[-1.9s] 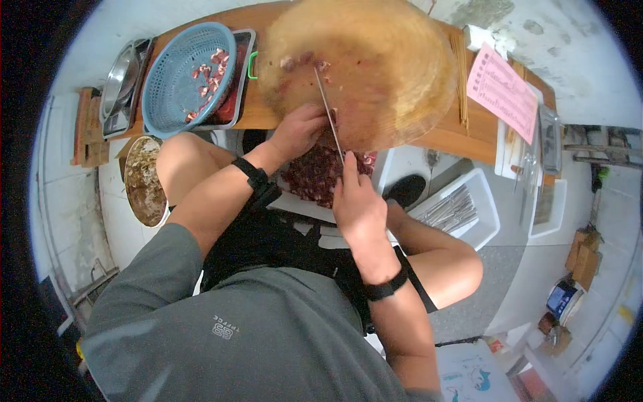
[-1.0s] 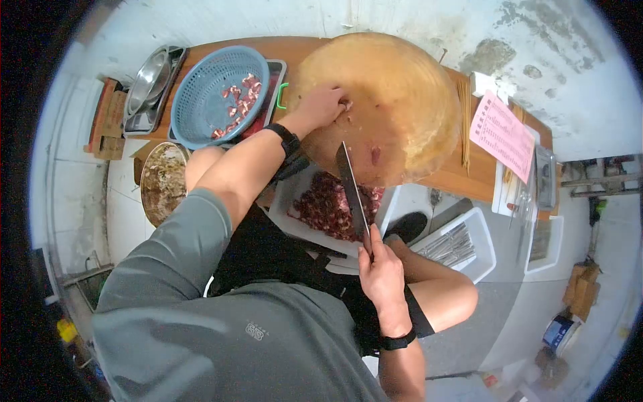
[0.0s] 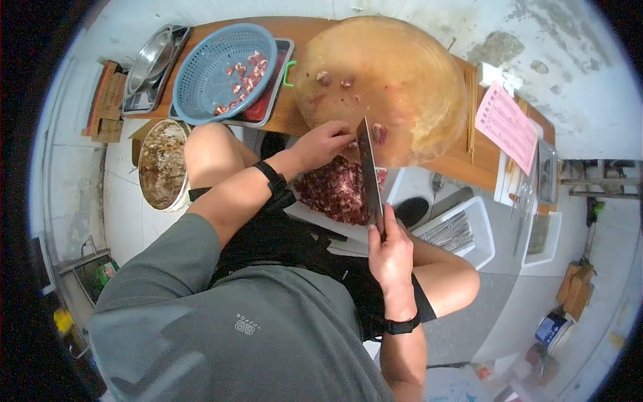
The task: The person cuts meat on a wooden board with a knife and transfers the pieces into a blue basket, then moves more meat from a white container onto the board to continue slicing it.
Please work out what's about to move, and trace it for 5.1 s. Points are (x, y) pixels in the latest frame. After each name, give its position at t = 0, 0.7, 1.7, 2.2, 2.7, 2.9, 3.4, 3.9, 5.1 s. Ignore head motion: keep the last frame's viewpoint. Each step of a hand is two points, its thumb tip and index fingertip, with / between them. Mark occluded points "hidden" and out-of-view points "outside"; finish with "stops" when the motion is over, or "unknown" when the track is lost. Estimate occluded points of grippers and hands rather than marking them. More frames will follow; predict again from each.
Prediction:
steel cleaver: (370, 171) (365, 171) (377, 155) (365, 172) (369, 169) (367, 166) (363, 162) (349, 128) (376, 167)
small chunk of raw meat: (347, 81) (347, 81) (347, 81) (353, 84) (353, 135) (351, 136) (351, 132) (353, 133) hidden
fatty chunk of raw meat: (323, 77) (323, 77) (323, 77) (323, 77) (323, 77) (323, 77) (323, 77) (323, 77) (338, 104)
left hand: (344, 145)/(352, 138) (344, 146)/(353, 140) (342, 144)/(351, 138) (351, 88)/(347, 85) (342, 141)/(349, 135) (341, 141)/(350, 133) (340, 140)/(349, 134) (339, 140)/(351, 133) (339, 111)/(342, 102)
right hand: (373, 226)/(388, 203) (374, 233)/(386, 206) (375, 207)/(391, 183) (373, 233)/(384, 212) (375, 225)/(389, 202) (375, 225)/(389, 200) (370, 222)/(385, 195) (354, 186)/(367, 160) (379, 223)/(394, 203)

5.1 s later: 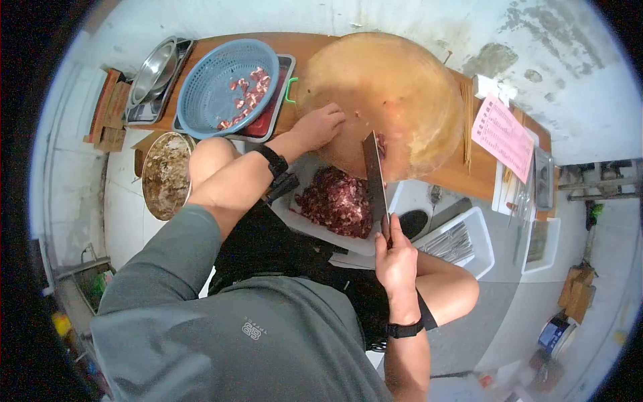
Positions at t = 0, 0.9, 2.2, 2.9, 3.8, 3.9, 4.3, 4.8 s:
steel cleaver: (376, 181) (375, 180) (363, 161) (409, 173) (374, 197) (373, 205) (371, 208) (374, 191)
small pile of sliced meat: (382, 146) (382, 146) (382, 146) (384, 149) (357, 183) (352, 191) (346, 191) (238, 72)
fatty chunk of raw meat: (339, 121) (354, 157) (351, 153) hidden hidden hidden hidden hidden
left hand: (340, 127)/(342, 118) (343, 161)/(354, 153) (342, 162)/(348, 155) (377, 140)/(377, 130) (355, 187)/(355, 177) (350, 195)/(352, 183) (349, 196)/(352, 188) (245, 81)/(245, 73)
right hand: (379, 235)/(393, 215) (379, 234)/(393, 214) (364, 210)/(379, 188) (408, 217)/(419, 202) (384, 251)/(394, 232) (388, 258)/(398, 238) (383, 264)/(394, 244) (383, 249)/(396, 230)

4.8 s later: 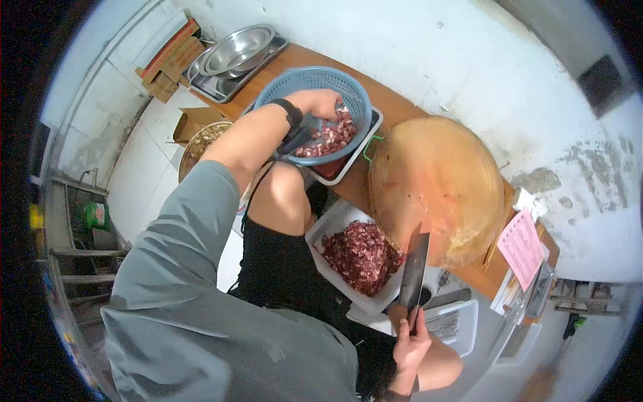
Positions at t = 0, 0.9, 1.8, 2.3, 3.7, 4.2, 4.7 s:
handful of raw meat chunks: (333, 136) (337, 144) (334, 144) (331, 133) (425, 200) stops
left hand: (336, 119)/(337, 109) (353, 138)/(350, 143) (351, 141)/(349, 148) (344, 133)/(345, 131) (327, 138)/(326, 131) (326, 158)/(324, 161) (329, 152)/(330, 153)

